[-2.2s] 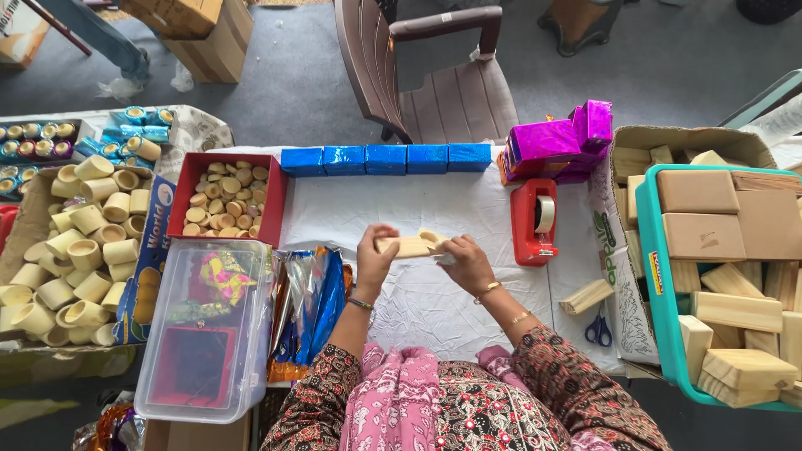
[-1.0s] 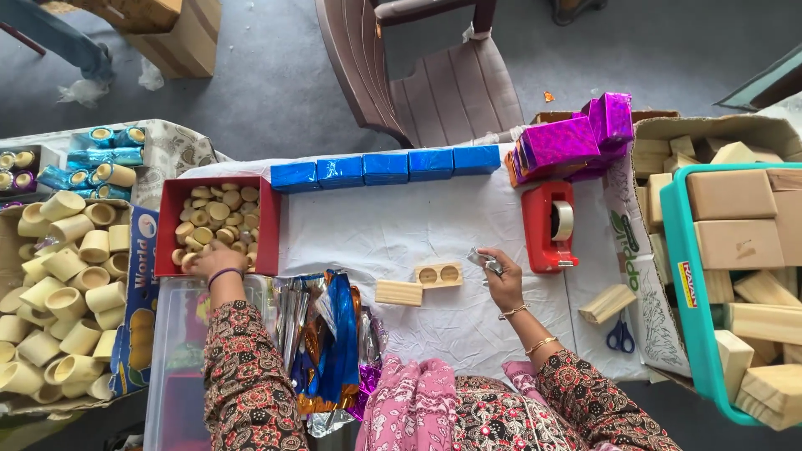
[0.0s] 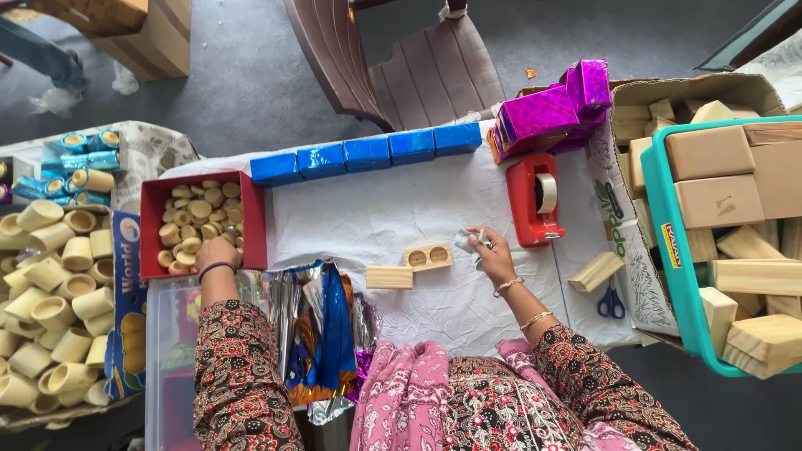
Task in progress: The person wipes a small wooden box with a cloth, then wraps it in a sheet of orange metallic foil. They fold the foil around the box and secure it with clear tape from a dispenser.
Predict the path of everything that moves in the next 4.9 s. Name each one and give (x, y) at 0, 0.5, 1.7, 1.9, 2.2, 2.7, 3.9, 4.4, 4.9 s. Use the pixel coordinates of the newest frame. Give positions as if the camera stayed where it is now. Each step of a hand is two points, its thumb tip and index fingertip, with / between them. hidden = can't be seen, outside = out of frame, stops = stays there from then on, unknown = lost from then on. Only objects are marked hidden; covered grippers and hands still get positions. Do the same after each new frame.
small white-grey cloth: (472, 242) (479, 247) (450, 261) (450, 259) (446, 256) (433, 284) (446, 285) (454, 286) (457, 287)
small round wooden cup: hidden (412, 279) (426, 245) (429, 252) (433, 264) (424, 273) hidden hidden hidden
left hand: (233, 251)/(225, 250) (432, 287)/(424, 283) (415, 241)/(430, 227) (459, 272)/(443, 237) (434, 263)/(440, 244) (415, 256)/(429, 245) (418, 276)/(428, 253) (443, 307)/(440, 259) (468, 314)/(463, 270)
right hand: (470, 238)/(465, 232) (477, 240)/(474, 232) (438, 260)/(431, 253) (441, 247)/(437, 240) (446, 267)/(441, 265) (441, 288)/(435, 283) (431, 292)/(426, 281) stops

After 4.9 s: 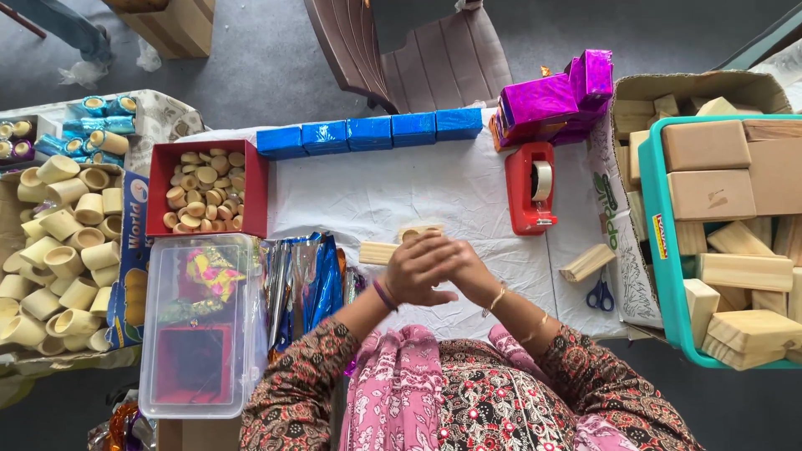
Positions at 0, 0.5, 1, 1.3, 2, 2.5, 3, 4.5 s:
small white-grey cloth: (450, 255) (452, 257) (447, 256) (434, 260) (438, 261) (440, 253) (441, 253) (428, 256)
left hand: (455, 271)/(454, 229) (458, 267)/(456, 228) (456, 261)/(449, 224) (425, 237)/(410, 195) (415, 223)/(426, 202) (413, 215)/(426, 194) (416, 217)/(432, 198) (387, 216)/(423, 204)
right hand: (431, 264)/(426, 252) (437, 264)/(425, 245) (434, 265)/(424, 246) (425, 262)/(415, 245) (428, 254)/(418, 234) (432, 250)/(423, 232) (431, 254)/(424, 234) (421, 259)/(416, 247)

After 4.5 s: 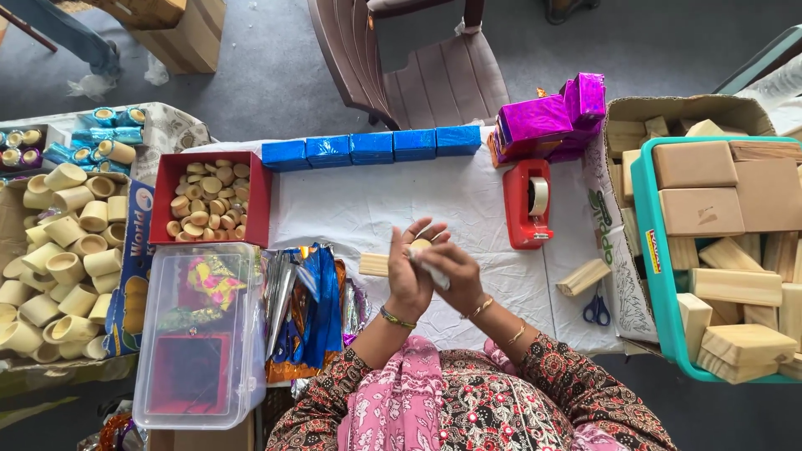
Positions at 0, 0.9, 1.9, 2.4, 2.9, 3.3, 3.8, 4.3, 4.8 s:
small white-grey cloth: (429, 267) (469, 239) (439, 282) (444, 263) (434, 232) (430, 242) (432, 252) (419, 251) (414, 267)
small round wooden cup: hidden (439, 273) (439, 277) (423, 262) (419, 256) (415, 250) (411, 246) (408, 242) (398, 250)
left hand: (388, 226)/(424, 215) (427, 250)/(420, 233) (431, 292)/(430, 285) (418, 241)/(434, 232) (409, 213)/(420, 197) (403, 214)/(414, 195) (399, 221)/(421, 216) (372, 218)/(416, 206) (367, 221)/(414, 207)
right hand: (421, 270)/(417, 258) (454, 235)/(457, 223) (436, 285)/(442, 276) (425, 273)/(423, 242) (426, 240)/(422, 218) (423, 236)/(418, 219) (420, 243)/(417, 231) (416, 259)/(412, 247) (405, 266)/(406, 257)

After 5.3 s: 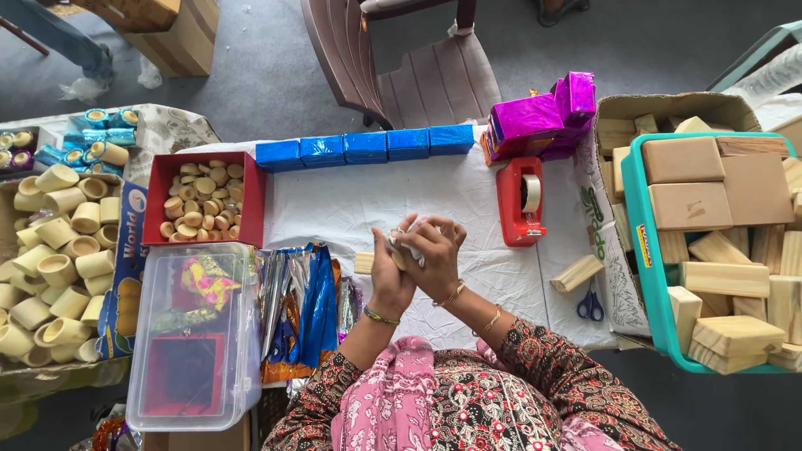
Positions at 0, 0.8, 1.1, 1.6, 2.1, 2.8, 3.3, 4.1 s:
small white-grey cloth: (406, 246) (400, 263) (400, 260) (400, 255) (410, 256) (456, 239) (441, 248) (422, 248)
small round wooden cup: (397, 258) (388, 253) (388, 253) (392, 248) (396, 243) (400, 252) (399, 246) (399, 234)
left hand: (369, 230)/(415, 215) (366, 227)/(403, 214) (367, 228)/(400, 211) (377, 234)/(412, 219) (377, 230)/(410, 220) (384, 240)/(401, 239) (404, 238)/(389, 218) (395, 234)/(405, 220)
right hand: (397, 248)/(396, 239) (396, 265)/(393, 255) (400, 263)/(395, 251) (395, 260)/(391, 251) (406, 264)/(398, 255) (438, 234)/(439, 229) (434, 242)/(431, 238) (419, 245)/(419, 239)

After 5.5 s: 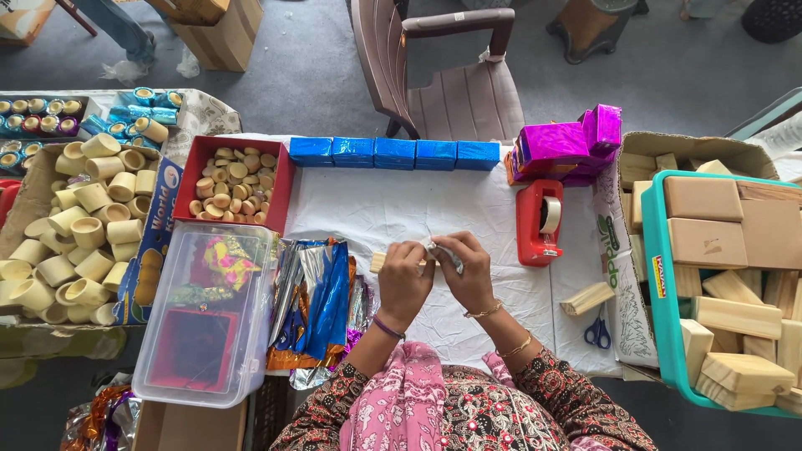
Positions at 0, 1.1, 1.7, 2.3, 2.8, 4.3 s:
small round wooden cup: (422, 261) (414, 266) (439, 256) hidden hidden (439, 259)
left hand: (433, 257)/(429, 251) (433, 259)/(427, 253) (445, 262)/(438, 251) (443, 262)/(441, 252) (448, 268)/(446, 254) (392, 284)/(389, 280)
right hand: (436, 251)/(433, 238) (436, 258)/(434, 243) (449, 240)/(439, 241) (446, 246)/(440, 241) (447, 249)/(444, 243) (440, 277)/(451, 245)

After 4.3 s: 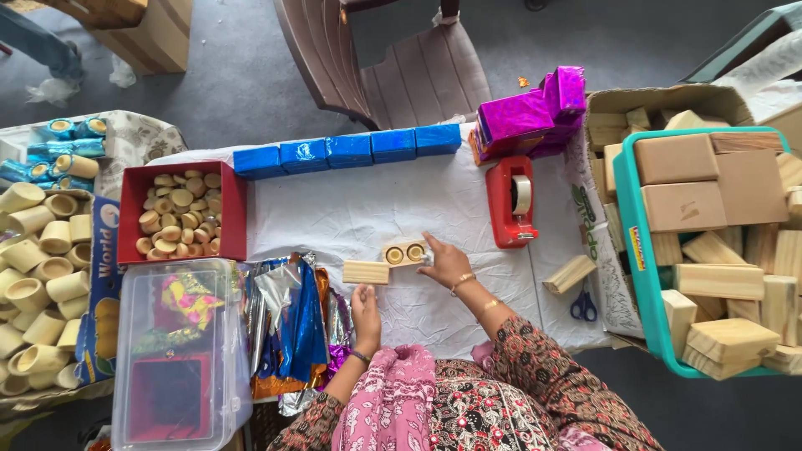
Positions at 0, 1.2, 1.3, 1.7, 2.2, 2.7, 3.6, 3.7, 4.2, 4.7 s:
small white-grey cloth: (427, 258) (552, 228) (561, 219) (551, 228) stops
orange metallic foil sheet: hidden hidden hidden hidden (302, 297) (302, 297) (290, 324) (291, 323) (307, 313) (314, 312)
bunch of blue and silver foil sheets: (287, 319) (287, 319) (287, 319) (287, 319) (275, 319) (262, 312) (237, 297) (238, 298) (232, 293) (239, 285)
left hand: (370, 286)/(368, 281) (407, 290)/(395, 257) (403, 295)/(392, 263) (346, 297)/(317, 276) (309, 315)/(285, 296) (302, 328)/(283, 308) (248, 333)/(248, 309) (272, 334)/(254, 309) (245, 337)/(234, 303) (251, 335)/(243, 299)
right hand: (418, 270)/(425, 235) (545, 238)/(557, 228) (552, 223)/(564, 218) (510, 222)/(513, 211) (335, 328)/(331, 321) (313, 319)/(317, 320) (322, 312)/(322, 306) (319, 316)/(319, 308) (339, 305)/(335, 296) (347, 305)/(345, 300)

